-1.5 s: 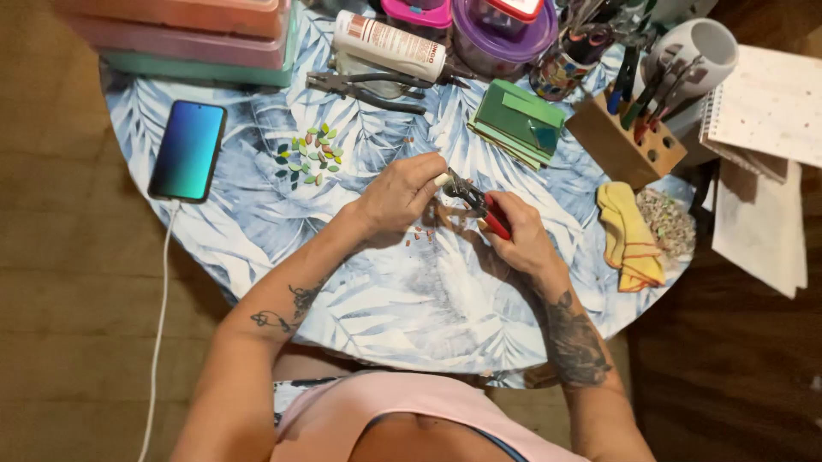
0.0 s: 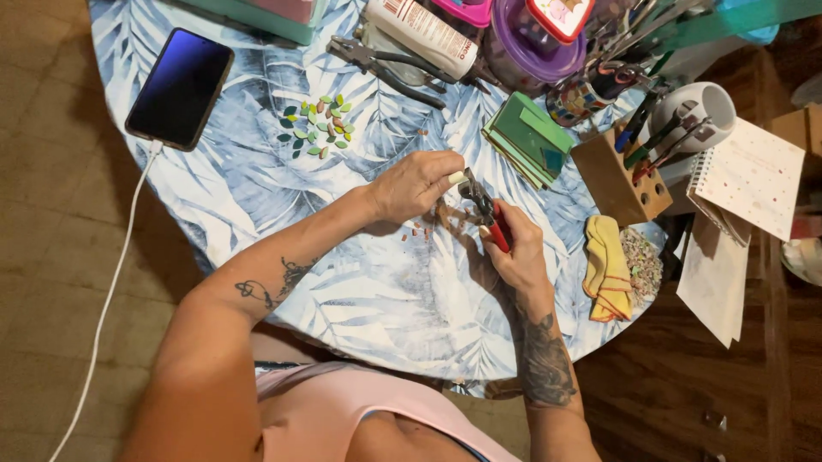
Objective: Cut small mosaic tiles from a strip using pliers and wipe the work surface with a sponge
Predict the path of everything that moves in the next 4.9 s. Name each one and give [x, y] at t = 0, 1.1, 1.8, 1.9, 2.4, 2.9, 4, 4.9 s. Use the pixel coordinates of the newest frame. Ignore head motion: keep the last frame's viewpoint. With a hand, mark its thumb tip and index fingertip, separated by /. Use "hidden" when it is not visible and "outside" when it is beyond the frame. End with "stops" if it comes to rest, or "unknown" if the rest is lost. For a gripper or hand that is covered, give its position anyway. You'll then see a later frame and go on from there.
red-handled tile nippers: [487, 212] [488, 214] [486, 211] [487, 211] [486, 211] [517, 196] [535, 198] [469, 240]
left hand: [454, 174]/[469, 178] [458, 179]/[466, 186] [460, 170]/[463, 181] [462, 171]/[466, 181] [459, 170]/[463, 181] [456, 149]/[449, 153] [456, 167]/[461, 150] [464, 282]/[456, 197]
right hand: [484, 235]/[493, 202] [482, 232]/[489, 215] [483, 239]/[491, 200] [482, 238]/[490, 200] [482, 235]/[488, 209] [501, 222]/[510, 197] [509, 214]/[515, 199] [451, 270]/[490, 218]

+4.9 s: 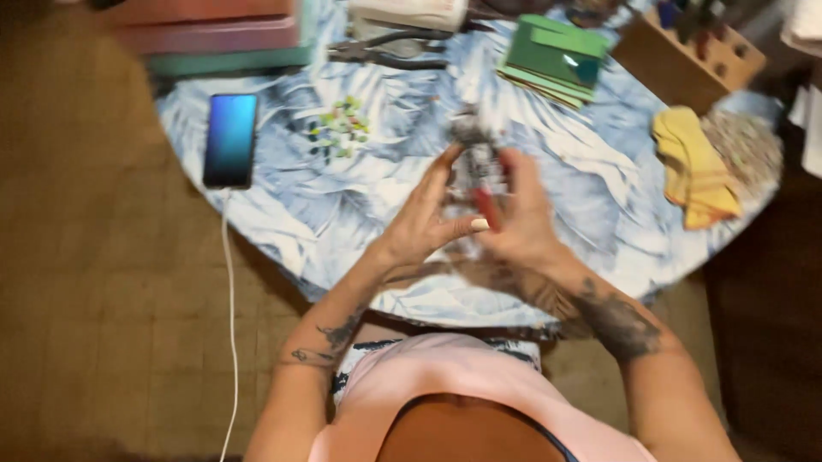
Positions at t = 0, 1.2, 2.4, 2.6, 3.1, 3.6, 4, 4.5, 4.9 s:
red-handled tile nippers: [482, 182] [283, 261] [297, 256] [300, 257] [298, 259] [309, 255] [332, 242] [330, 241] [428, 196]
yellow cloth: [694, 167] [451, 285] [414, 99] [465, 101] [579, 130] [444, 241] [576, 141] [675, 116] [662, 163]
left hand: [482, 223]/[458, 145] [280, 265]/[295, 287] [301, 264]/[311, 280] [303, 265]/[316, 281] [302, 269]/[313, 282] [310, 261]/[321, 274] [340, 249]/[348, 263] [340, 244]/[345, 257] [467, 177]/[469, 167]
right hand: [472, 216]/[496, 154] [464, 321]/[433, 311] [392, 124]/[396, 102] [436, 117]/[450, 98] [543, 147]/[560, 127] [442, 274]/[417, 259] [557, 169]/[549, 145] [642, 152]/[646, 118] [431, 268]/[472, 179]

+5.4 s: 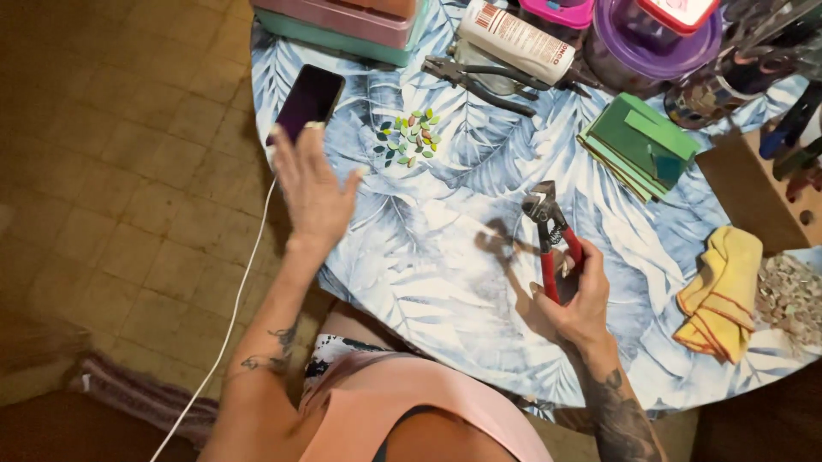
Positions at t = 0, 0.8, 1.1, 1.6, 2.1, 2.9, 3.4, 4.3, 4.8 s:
red-handled tile nippers: [555, 240] [575, 243] [587, 252] [677, 203] [673, 213] [654, 220] [653, 228] [719, 228] [781, 231]
left hand: [357, 175]/[319, 126] [414, 160]/[384, 106] [594, 304]/[602, 241] [599, 243]/[620, 179] [430, 140]/[418, 94] [448, 158]/[451, 117] [494, 147]/[475, 147] [484, 115]/[502, 92] [633, 147]/[648, 125]
right hand: [531, 288]/[574, 239] [547, 287]/[588, 243] [532, 275]/[576, 238] [634, 208]/[632, 200] [625, 222]/[620, 207] [611, 229]/[613, 210] [612, 235]/[612, 213] [669, 233]/[664, 210] [726, 226]/[727, 211]

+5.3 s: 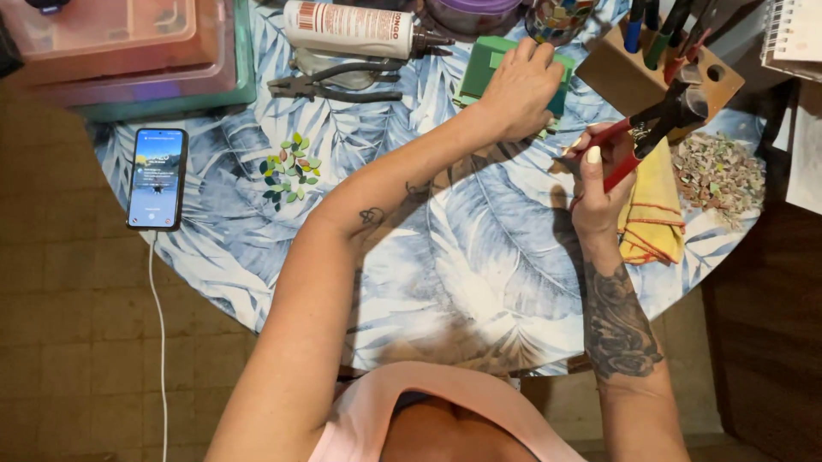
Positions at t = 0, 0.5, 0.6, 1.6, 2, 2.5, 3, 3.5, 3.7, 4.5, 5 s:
red-handled tile nippers: [638, 132] [634, 133] [632, 135] [588, 135] [592, 131] [587, 131] [588, 134] [591, 130] [589, 132] [576, 140] [591, 131]
dark teal square tile: [550, 101] [550, 101] [550, 101] [404, 80] [393, 71] [393, 71] [400, 73] [426, 119] [485, 104] [530, 95] [530, 95]
light green tile strip: [500, 60] [500, 60] [500, 60] [500, 60] [500, 60] [500, 60] [500, 60] [500, 60] [500, 60] [500, 60] [539, 38]
left hand: [547, 116]/[547, 78] [543, 114]/[552, 79] [543, 119]/[549, 85] [410, 80]/[427, 75] [378, 58]/[413, 58] [394, 78]/[393, 44] [401, 91]/[403, 51] [435, 121]/[440, 104] [489, 87]/[489, 93] [519, 73]/[528, 57] [509, 51]/[513, 36]
right hand: [592, 148]/[591, 131] [587, 152]/[586, 133] [585, 155]/[584, 134] [546, 158]/[543, 142] [552, 153]/[547, 141] [549, 154]/[543, 140] [551, 155]/[544, 142] [552, 154]/[548, 138] [554, 155]/[548, 139] [545, 150]/[542, 141] [554, 154]/[548, 142]

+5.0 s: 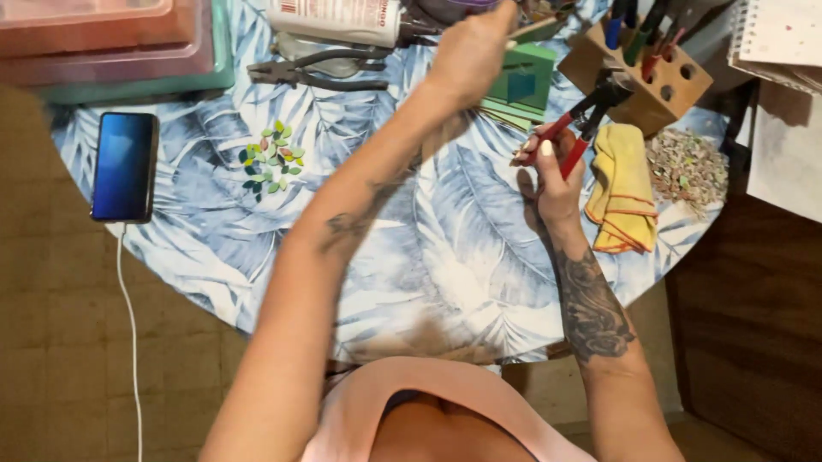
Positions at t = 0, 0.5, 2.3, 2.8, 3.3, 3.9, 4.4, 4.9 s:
red-handled tile nippers: [581, 122] [498, 157] [538, 219] [516, 196] [484, 127] [456, 156] [455, 167] [452, 166]
light green tile strip: [533, 28] [405, 158] hidden [487, 54] stops
small green tile piece: hidden hidden [425, 204] [417, 208] [400, 137] [399, 155] stops
left hand: [500, 41]/[505, 26] [398, 162]/[397, 168] [502, 75]/[506, 65] [421, 215]/[427, 203] [391, 147]/[393, 132] [384, 158]/[389, 144] [396, 170]/[401, 158] [369, 140]/[394, 138]
right hand: [546, 143]/[539, 132] [497, 181]/[498, 148] [539, 257]/[542, 225] [511, 231]/[510, 208] [481, 153]/[481, 124] [473, 187]/[469, 148] [477, 198]/[470, 158] [476, 195]/[467, 167]

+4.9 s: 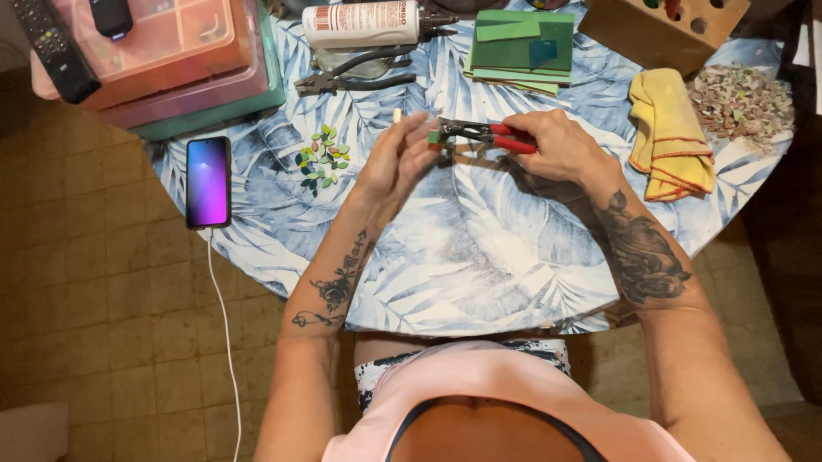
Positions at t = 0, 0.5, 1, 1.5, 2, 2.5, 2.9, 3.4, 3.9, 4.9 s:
red-handled tile nippers: [485, 133] [483, 127] [501, 108] [500, 105] [488, 116] [481, 129] [483, 127] [482, 126] [479, 131] [476, 141]
small green tile piece: [434, 136] [438, 142] [433, 133] [427, 123] [421, 113] [417, 118] [425, 116] [424, 115] [427, 120] [428, 135]
left hand: [406, 119]/[428, 117] [407, 118]/[447, 124] [456, 172]/[480, 159] [457, 170]/[468, 147] [413, 119]/[407, 104] [413, 125]/[405, 104] [416, 125]/[411, 106] [410, 122]/[412, 104] [411, 127]/[412, 110] [417, 136]/[418, 141]
right hand: [512, 158]/[500, 133] [515, 145]/[503, 125] [517, 133]/[512, 105] [523, 135]/[512, 103] [511, 150]/[498, 117] [504, 153]/[493, 121] [504, 153]/[491, 121] [504, 154]/[490, 120] [502, 159]/[487, 122] [501, 168]/[485, 134]

